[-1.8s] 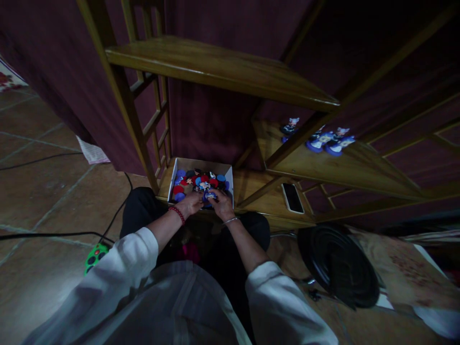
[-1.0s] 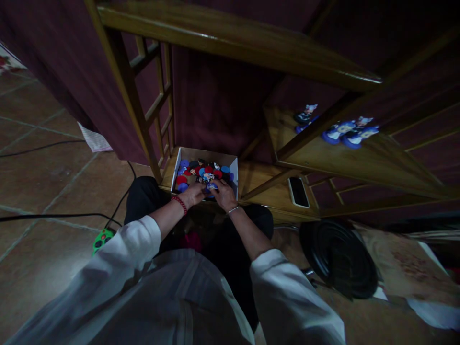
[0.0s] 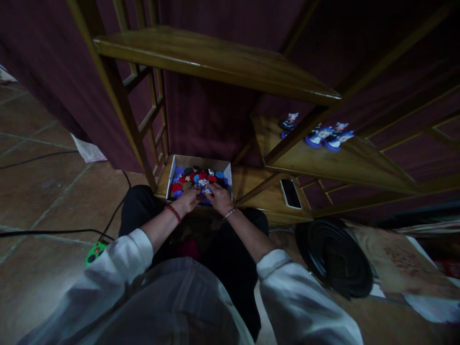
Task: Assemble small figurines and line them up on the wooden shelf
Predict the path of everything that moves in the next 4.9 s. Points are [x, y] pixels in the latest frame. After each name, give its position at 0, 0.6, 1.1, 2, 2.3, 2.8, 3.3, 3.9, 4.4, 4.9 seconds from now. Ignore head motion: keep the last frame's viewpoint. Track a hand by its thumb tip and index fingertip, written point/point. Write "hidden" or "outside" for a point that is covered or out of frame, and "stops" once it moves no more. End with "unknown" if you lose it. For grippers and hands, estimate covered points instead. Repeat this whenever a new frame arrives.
white figurine on purple base: [206, 191] [210, 188] [210, 187] [210, 188] [209, 187] [212, 187] [216, 189] [220, 189] [219, 189] [223, 190]
left hand: [203, 192]/[203, 188] [207, 189]/[205, 186] [206, 187]/[205, 185] [205, 189]/[205, 185] [206, 190]/[207, 185] [208, 190]/[207, 186] [211, 191]/[211, 187] [217, 192]/[216, 187] [215, 193]/[215, 188] [217, 192]/[219, 187]
right hand: [206, 192]/[203, 188] [209, 189]/[206, 184] [210, 187]/[207, 183] [209, 191]/[207, 185] [209, 190]/[208, 181] [211, 189]/[211, 182] [214, 191]/[214, 185] [219, 191]/[217, 185] [216, 192]/[216, 187] [221, 193]/[222, 189]

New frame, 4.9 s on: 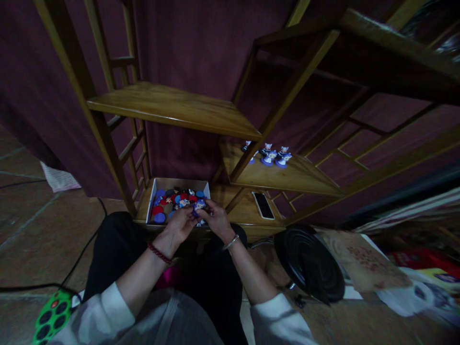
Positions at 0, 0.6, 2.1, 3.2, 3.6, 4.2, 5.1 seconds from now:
white figurine on purple base: [199, 207] [202, 208] [219, 204] [247, 206] [256, 206] [272, 199] [299, 185]
left hand: [194, 209]/[195, 204] [198, 211]/[199, 206] [212, 209]/[214, 202] [241, 212]/[242, 204] [256, 215]/[254, 204] [268, 206]/[265, 199] [293, 196]/[300, 188]
right hand: [197, 210]/[198, 205] [202, 211]/[203, 210] [219, 206]/[217, 203] [247, 208]/[244, 206] [258, 208]/[253, 207] [273, 203]/[267, 202] [298, 189]/[294, 189]

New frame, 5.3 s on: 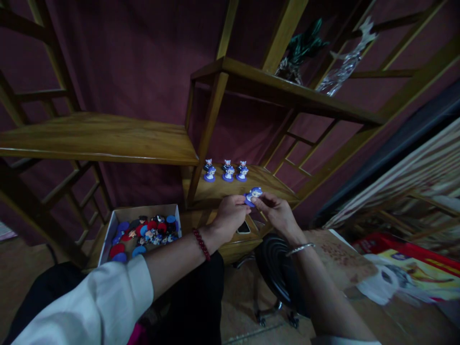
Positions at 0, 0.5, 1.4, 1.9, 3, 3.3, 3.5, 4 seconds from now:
white figurine on purple base: [253, 196] [257, 190] [262, 181] hidden [260, 175] stops
left hand: [251, 210]/[256, 202] [254, 202]/[260, 197] [263, 200]/[260, 189] [269, 197]/[262, 187] [270, 194]/[260, 184] [270, 193]/[260, 184] unknown
right hand: [252, 200]/[252, 201] [256, 192]/[255, 193] [258, 182]/[259, 182] unknown

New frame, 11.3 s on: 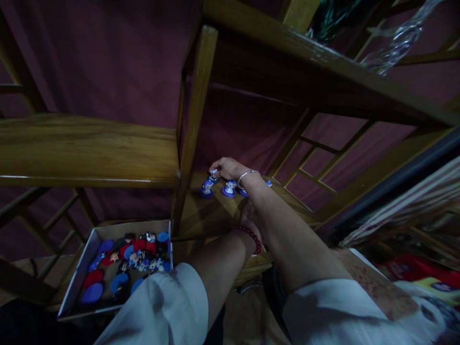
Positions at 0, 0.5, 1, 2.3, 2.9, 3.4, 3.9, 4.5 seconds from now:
right hand: [213, 177]/[208, 172] [214, 177]/[209, 171] [240, 166]/[236, 163] [272, 192]/[267, 189] [261, 207]/[255, 204] [250, 228]/[243, 223] [212, 264]/[210, 249] [145, 282]/[138, 276]

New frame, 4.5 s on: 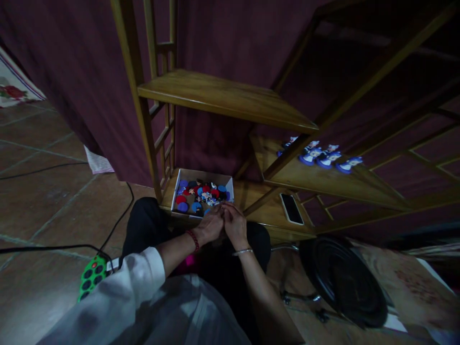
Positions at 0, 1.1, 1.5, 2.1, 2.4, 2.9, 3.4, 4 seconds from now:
left hand: [223, 224]/[231, 213] [196, 205]/[201, 202] unknown
right hand: [227, 210]/[220, 206] [215, 205]/[214, 198] [214, 203]/[214, 197] [214, 204]/[213, 198] stops

